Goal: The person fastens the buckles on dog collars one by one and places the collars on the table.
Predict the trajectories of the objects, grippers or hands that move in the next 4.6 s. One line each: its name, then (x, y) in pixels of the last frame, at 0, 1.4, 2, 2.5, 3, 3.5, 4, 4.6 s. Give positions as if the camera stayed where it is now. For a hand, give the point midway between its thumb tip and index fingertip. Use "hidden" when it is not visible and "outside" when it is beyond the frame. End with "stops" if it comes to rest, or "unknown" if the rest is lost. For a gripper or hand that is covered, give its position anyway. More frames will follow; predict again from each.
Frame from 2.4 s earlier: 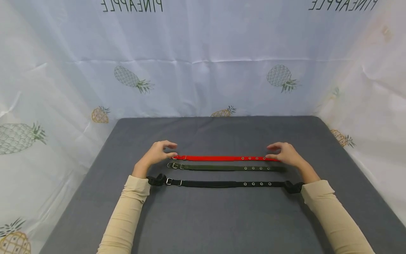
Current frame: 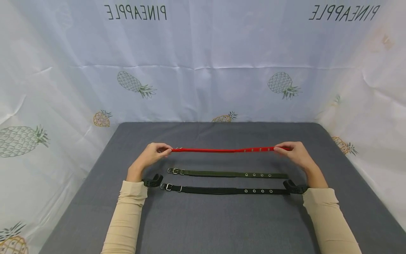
red dog collar: (224, 151) (224, 147) (222, 152) (223, 162) (225, 171) (223, 170) (222, 163) (222, 164)
left hand: (170, 153) (183, 141) (191, 141) (202, 143) (206, 145) (209, 143) (212, 146) (214, 148)
right hand: (276, 150) (265, 137) (247, 141) (235, 145) (229, 148) (225, 147) (224, 148) (223, 150)

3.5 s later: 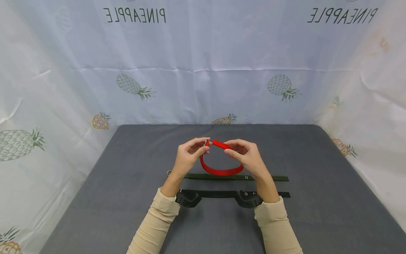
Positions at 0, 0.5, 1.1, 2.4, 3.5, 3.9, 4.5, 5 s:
left hand: (208, 145) (212, 148) (214, 151) (218, 152) (218, 153) (215, 151) (216, 153) (210, 149)
right hand: (224, 149) (223, 151) (223, 153) (224, 148) (220, 152) (218, 151) stops

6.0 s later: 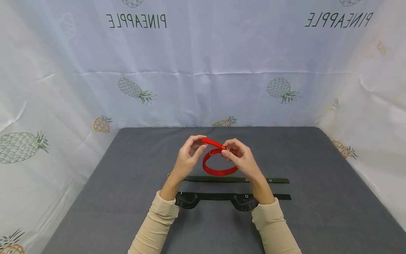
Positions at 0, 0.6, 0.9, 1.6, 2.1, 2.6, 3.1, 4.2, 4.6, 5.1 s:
left hand: (206, 144) (216, 152) (216, 153) (217, 153) (216, 154) (214, 154) (216, 153) (215, 151) (213, 149) (219, 156)
right hand: (222, 151) (220, 151) (219, 151) (218, 150) (217, 150) (216, 151) (221, 148) (229, 145) (230, 143) (225, 150)

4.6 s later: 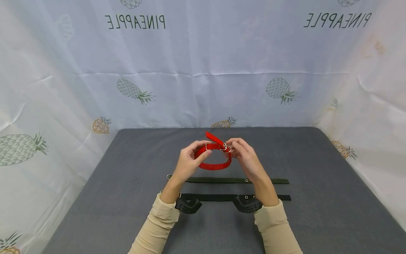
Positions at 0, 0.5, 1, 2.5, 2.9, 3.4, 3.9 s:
left hand: (212, 150) (218, 157) (218, 157) (216, 156) (214, 154) stops
right hand: (229, 144) (224, 151) (225, 152) (223, 156) (227, 149) (222, 152) (223, 156)

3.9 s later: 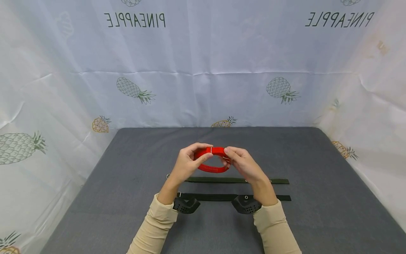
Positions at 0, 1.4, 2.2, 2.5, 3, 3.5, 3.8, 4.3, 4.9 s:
red dog collar: (213, 169) (214, 166) (233, 148) (238, 145) (246, 144) (249, 145) (250, 146) (250, 148) (250, 149)
left hand: (212, 153) (208, 152) (188, 155) (185, 159) (182, 162) stops
right hand: (223, 156) (226, 156) (240, 149) (247, 149) (252, 152) (255, 153) (254, 153) (252, 157) (253, 157)

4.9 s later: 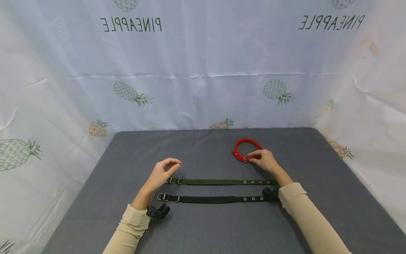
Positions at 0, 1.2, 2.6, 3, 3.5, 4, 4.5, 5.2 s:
olive green dog collar: (225, 182) (225, 182) (225, 182) (225, 180) (224, 174) (223, 167) (223, 165) (224, 153)
left hand: (179, 167) (171, 175) (174, 183) (173, 181) (171, 174) (168, 167) (166, 162) (167, 157)
right hand: (251, 159) (276, 178) (278, 186) (277, 184) (277, 179) (278, 169) (279, 161) (281, 150)

